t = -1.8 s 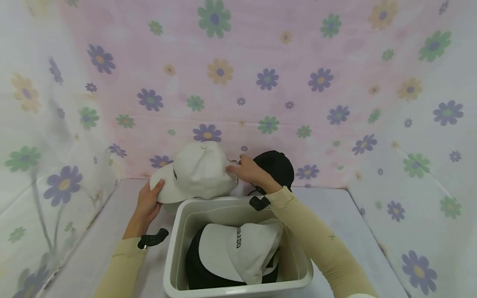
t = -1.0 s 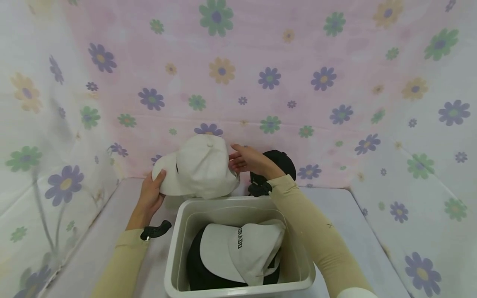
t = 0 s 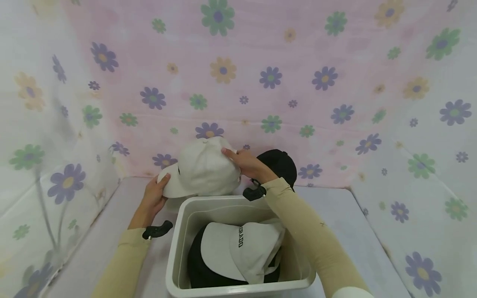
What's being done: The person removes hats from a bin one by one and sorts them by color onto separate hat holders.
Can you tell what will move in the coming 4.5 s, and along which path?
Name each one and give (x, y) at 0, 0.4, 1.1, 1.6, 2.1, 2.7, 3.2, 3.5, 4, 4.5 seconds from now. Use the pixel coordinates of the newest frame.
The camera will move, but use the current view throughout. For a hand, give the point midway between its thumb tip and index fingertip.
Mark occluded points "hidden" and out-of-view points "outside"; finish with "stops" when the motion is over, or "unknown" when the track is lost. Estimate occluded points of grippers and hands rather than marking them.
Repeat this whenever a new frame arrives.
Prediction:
left hand: (165, 172) (168, 179) (167, 183) (169, 190) (166, 199) (162, 184) (214, 179) (252, 197) (273, 229) (276, 237)
right hand: (220, 153) (219, 161) (216, 168) (218, 170) (220, 175) (243, 195) (281, 242) (281, 249) stops

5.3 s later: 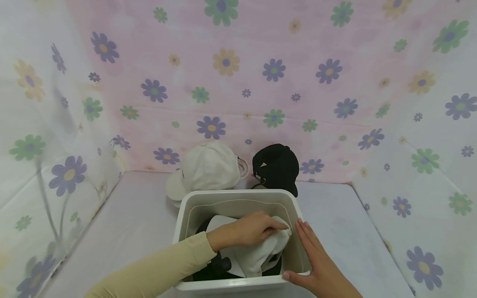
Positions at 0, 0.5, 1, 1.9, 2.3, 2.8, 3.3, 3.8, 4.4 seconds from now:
white cap with black lettering: (251, 249) (250, 252) (244, 250) (247, 251) (246, 250) (247, 250) (247, 249) (249, 224) (222, 151)
left hand: (278, 230) (282, 242) (270, 252) (262, 233) (262, 231) (262, 233) (263, 231) (252, 200) (216, 117)

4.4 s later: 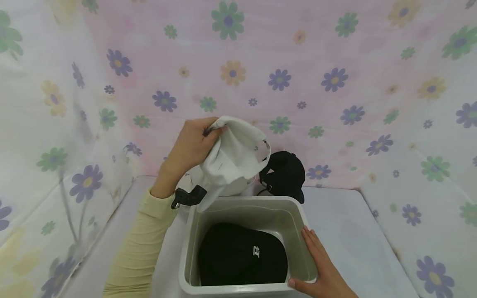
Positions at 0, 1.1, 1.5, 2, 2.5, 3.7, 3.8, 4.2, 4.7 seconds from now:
white cap with black lettering: (229, 160) (219, 170) (220, 172) (218, 170) (214, 170) stops
left hand: (222, 127) (223, 150) (223, 156) (207, 146) (172, 159) (175, 180) (175, 181) (175, 181) (175, 177)
right hand: (289, 249) (289, 250) (289, 250) (289, 249) (289, 249) (256, 202) (247, 185) (227, 158) (234, 154)

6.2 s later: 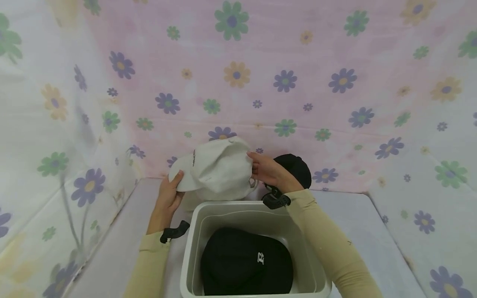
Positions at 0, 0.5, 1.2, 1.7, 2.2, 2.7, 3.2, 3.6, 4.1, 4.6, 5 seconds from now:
white cap with black lettering: (215, 167) (218, 171) (217, 177) stops
left hand: (177, 168) (180, 175) (183, 187) (184, 182) (185, 188) (184, 188) (178, 201) (176, 206) (193, 218) (203, 228) (206, 227)
right hand: (241, 153) (235, 159) (232, 172) (233, 172) (233, 175) (232, 177) (235, 177) (240, 185) (236, 249) (225, 263) (218, 262)

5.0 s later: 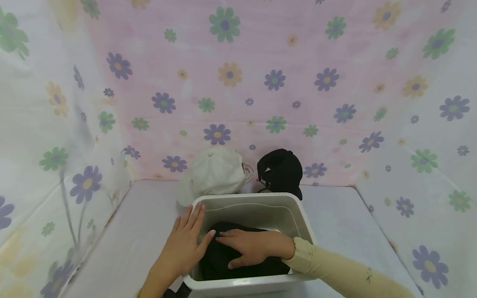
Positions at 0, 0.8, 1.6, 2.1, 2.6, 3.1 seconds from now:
black cap with white letter logo: (233, 255) (240, 253) (242, 255) (243, 251) (247, 243) (256, 231)
right hand: (217, 253) (218, 250) (223, 250) (231, 242) (240, 230) (257, 214)

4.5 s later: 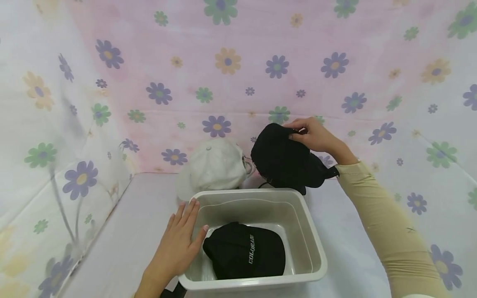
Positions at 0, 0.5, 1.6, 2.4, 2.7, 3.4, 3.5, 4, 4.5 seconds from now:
black cap with white letter logo: (287, 156) (288, 164) stops
right hand: (282, 132) (277, 143) (278, 150) (280, 149) (291, 147) (320, 176) stops

